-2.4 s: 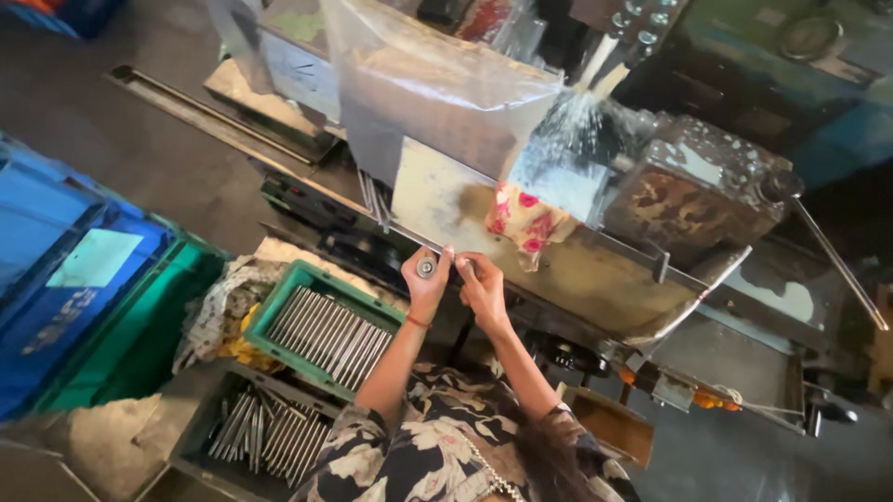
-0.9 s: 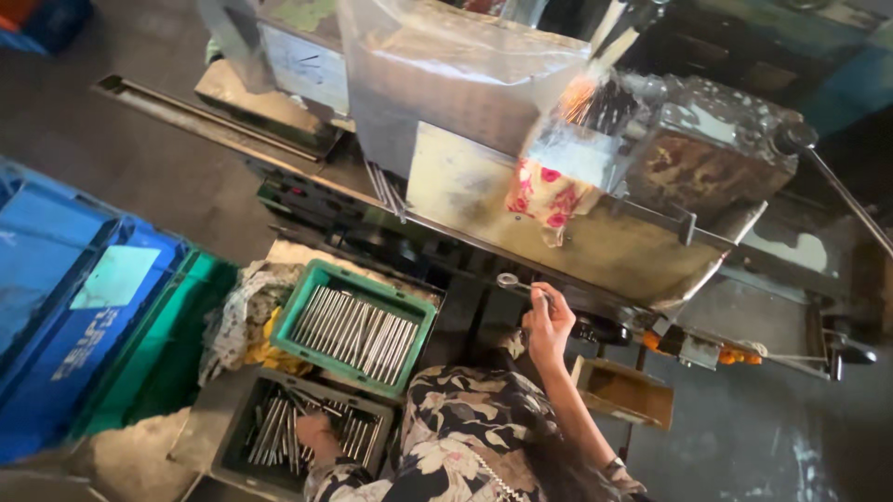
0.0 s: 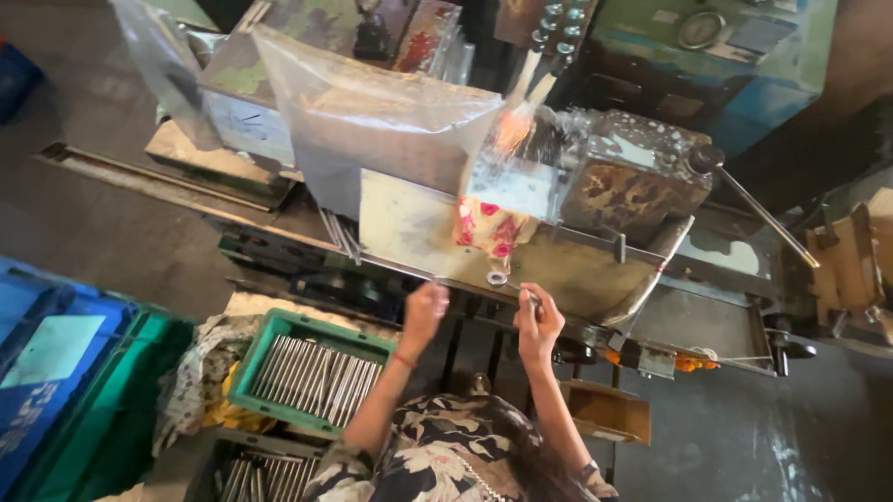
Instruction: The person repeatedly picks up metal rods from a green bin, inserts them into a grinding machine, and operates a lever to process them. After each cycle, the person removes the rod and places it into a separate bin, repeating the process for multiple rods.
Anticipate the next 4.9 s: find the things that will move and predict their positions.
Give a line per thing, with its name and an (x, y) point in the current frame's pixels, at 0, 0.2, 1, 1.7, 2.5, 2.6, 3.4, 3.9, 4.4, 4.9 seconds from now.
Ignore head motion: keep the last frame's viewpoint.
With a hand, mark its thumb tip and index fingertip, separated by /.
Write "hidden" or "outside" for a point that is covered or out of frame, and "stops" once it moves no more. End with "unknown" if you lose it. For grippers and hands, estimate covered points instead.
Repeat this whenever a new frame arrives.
long steel lever: (767, 218) (767, 218) (767, 218) (767, 218) (767, 218) (767, 218) (767, 218) (767, 218) (767, 218) (750, 214)
metal ring clamp with screw: (498, 278) (514, 269) (517, 293) (522, 282) (523, 296) (523, 297) (522, 301) (490, 312) (451, 272) hidden
steel rod: (431, 296) (494, 287) (515, 295) (499, 324) (514, 310) (514, 311) (494, 343) (464, 355) (454, 283) (534, 151)
left hand: (440, 288)/(444, 286) (506, 287)/(505, 267) (534, 306)/(528, 287) (540, 289)/(534, 289) (548, 309)/(536, 301) (549, 312)/(537, 303) (544, 307)/(533, 307) (500, 315)/(495, 318) (467, 283)/(459, 269) (532, 104)/(526, 110)
right hand: (524, 294)/(523, 287) (543, 289)/(540, 281) (552, 303)/(537, 317) (553, 311)/(553, 301) (544, 323)/(556, 317) (545, 327)/(555, 319) (541, 344)/(538, 358) (503, 350)/(520, 361) (616, 286)/(631, 304) (788, 219)/(799, 243)

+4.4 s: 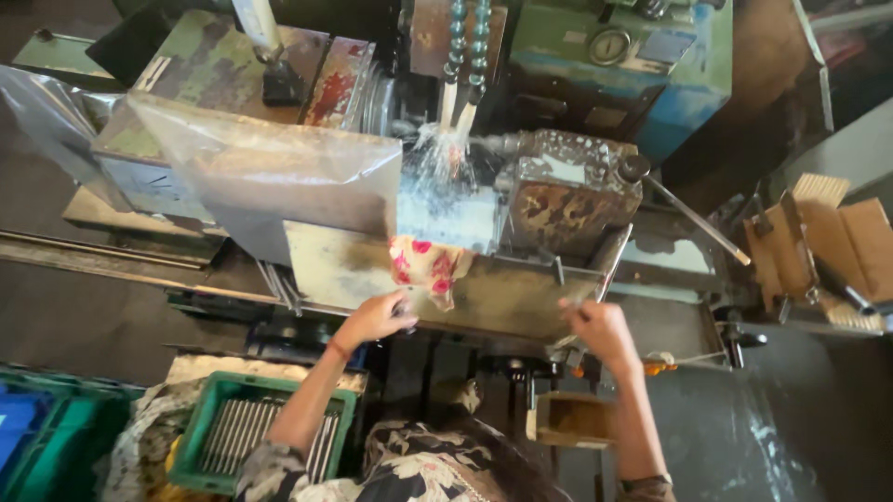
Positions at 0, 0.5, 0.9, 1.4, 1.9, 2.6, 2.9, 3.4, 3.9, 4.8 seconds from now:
metal ring clamp with screw: (400, 308) hidden hidden hidden hidden (442, 127) (438, 133) (431, 132) (415, 135) (413, 133)
steel rod: (405, 319) (471, 176) (463, 176) (460, 181) (458, 173) (469, 146) (464, 149) (455, 151) (442, 143) (445, 141)
left hand: (418, 318)/(409, 304) (463, 131)/(458, 137) (450, 127)/(450, 130) (445, 126)/(450, 127) (446, 126)/(443, 124) (462, 117)/(454, 116) (460, 125)/(446, 124) (454, 124)/(433, 122) (440, 119)/(414, 121) (435, 115)/(414, 118)
right hand: (565, 304)/(582, 320) (719, 218)/(733, 239) (735, 230)/(732, 259) (738, 232)/(734, 259) (738, 235)/(734, 261) (743, 230)/(740, 255) (744, 230)/(743, 251) (747, 228)/(743, 250) (738, 232)/(737, 258) (737, 252)/(732, 271)

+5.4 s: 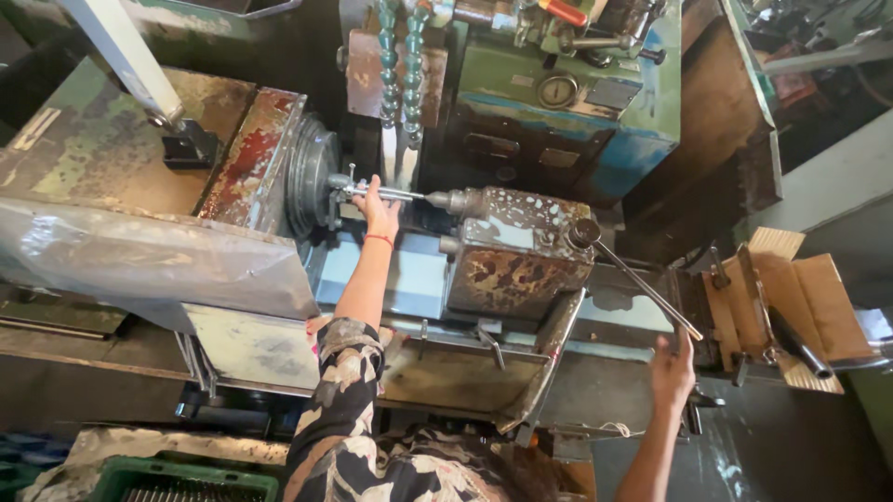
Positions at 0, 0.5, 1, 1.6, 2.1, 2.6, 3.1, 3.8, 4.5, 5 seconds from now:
metal ring clamp with screw: hidden (360, 211) (251, 409) outside outside (148, 489) (294, 494) outside outside outside
steel rod: (381, 197) (363, 224) (252, 414) outside outside outside outside outside hidden hidden
left hand: (375, 166)/(357, 171) (379, 222)/(376, 225) (274, 397)/(256, 418) outside outside outside outside outside outside outside
right hand: (667, 335)/(682, 328) (585, 427)/(573, 430) (486, 389)/(482, 387) (202, 491)/outside outside (175, 501)/(175, 489) outside/(330, 487) outside outside outside

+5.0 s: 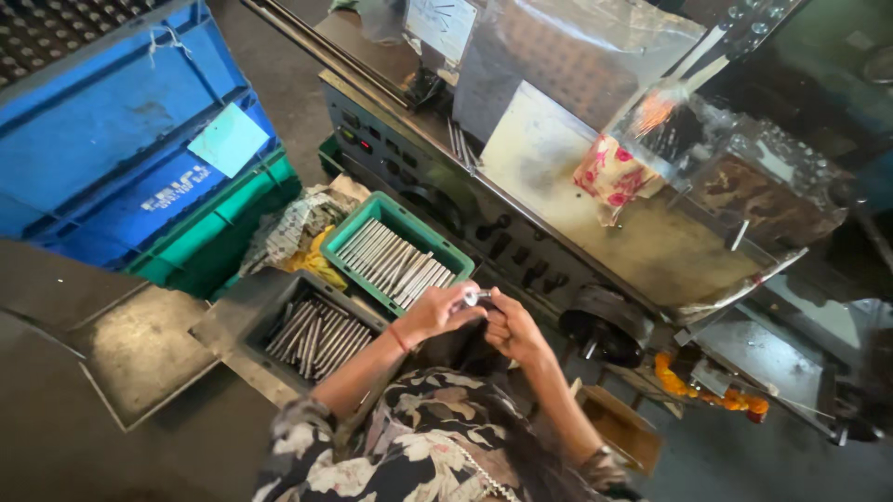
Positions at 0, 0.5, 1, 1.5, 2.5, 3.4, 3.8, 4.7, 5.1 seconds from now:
long steel lever: outside outside outside outside outside outside outside (883, 261) (871, 268)
metal ring clamp with screw: (473, 297) (476, 273) (482, 271) (501, 280) (517, 281) (377, 287) (348, 288) hidden hidden
steel rod: (462, 303) (471, 280) (477, 278) (478, 314) (487, 324) (379, 327) (361, 319) (651, 162) (655, 140)
left hand: (479, 306)/(472, 286) (499, 278)/(488, 272) (506, 275)/(495, 272) (522, 293)/(514, 289) (534, 291)/(526, 288) (376, 278)/(381, 285) (347, 266)/(347, 268) (683, 118)/(671, 123) (674, 95)/(662, 96)
right hand: (497, 287)/(490, 301) (521, 271)/(511, 293) (525, 281)/(515, 290) (523, 305)/(535, 296) (537, 320)/(531, 329) (596, 229)/(591, 227) (601, 205)/(597, 215) outside outside/(891, 324)

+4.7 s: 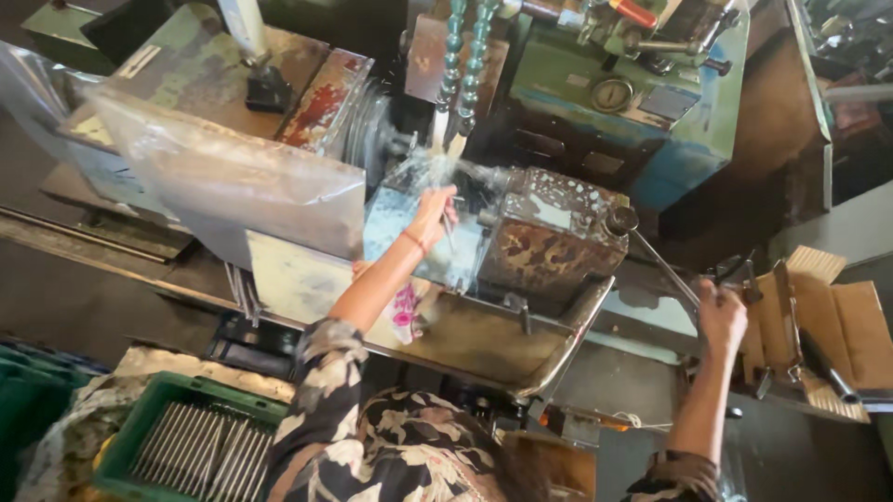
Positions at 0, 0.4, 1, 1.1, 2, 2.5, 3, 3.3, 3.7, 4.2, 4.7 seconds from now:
metal ring clamp with screw: hidden hidden hidden hidden (417, 159) (417, 161) (418, 161) (416, 156) (396, 164) stops
steel rod: (448, 233) (449, 204) (446, 199) (446, 197) (445, 173) (444, 175) (443, 175) (438, 168) stops
left hand: (459, 182)/(451, 190) (448, 157)/(438, 160) (441, 150)/(433, 147) (438, 148)/(432, 147) (451, 151)/(426, 145) (446, 156)/(426, 146) (441, 154)/(427, 148) (434, 148)/(418, 142) (434, 144)/(416, 140) (434, 143)/(414, 136) (427, 138)/(413, 142)
right hand: (693, 277)/(699, 286) (706, 286)/(705, 309) (716, 298)/(713, 324) (714, 303)/(710, 327) (728, 290)/(720, 309) (728, 288)/(723, 307) (729, 288)/(723, 308) (733, 288)/(723, 309) (717, 296)/(714, 314) (714, 298)/(713, 318) (730, 306)/(725, 317)

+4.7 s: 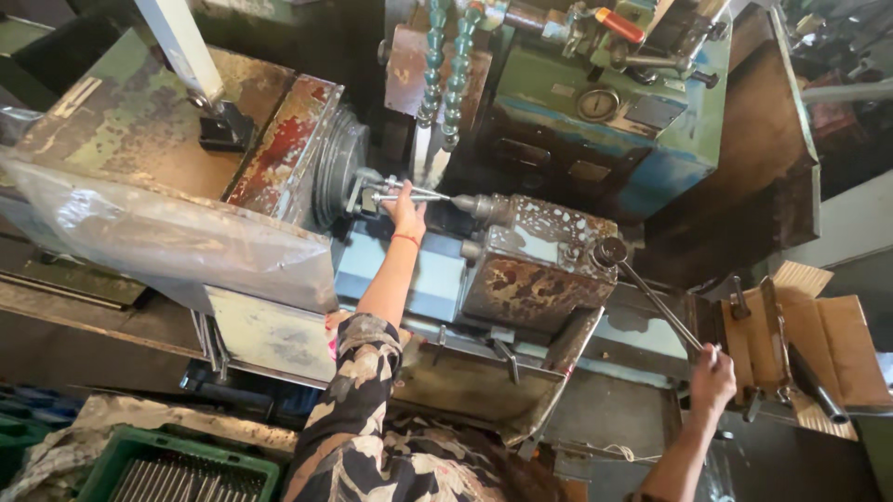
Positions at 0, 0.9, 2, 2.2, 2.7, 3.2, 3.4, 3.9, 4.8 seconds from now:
metal ring clamp with screw: (392, 184) (306, 337) outside outside (155, 464) outside (349, 498) (312, 477) (300, 485)
steel rod: (413, 190) (304, 344) outside outside outside (221, 495) hidden hidden hidden
left hand: (405, 168)/(391, 170) (331, 334)/(319, 348) outside (161, 499)/outside (221, 495)/(210, 487) (253, 478)/(247, 456) (240, 478)/(228, 463) outside outside
right hand: (718, 337)/(712, 346) (576, 443)/(563, 449) (205, 495)/outside outside (206, 467)/(209, 456) outside outside/(379, 496) (330, 478)/(342, 459) (324, 484)/(329, 470)

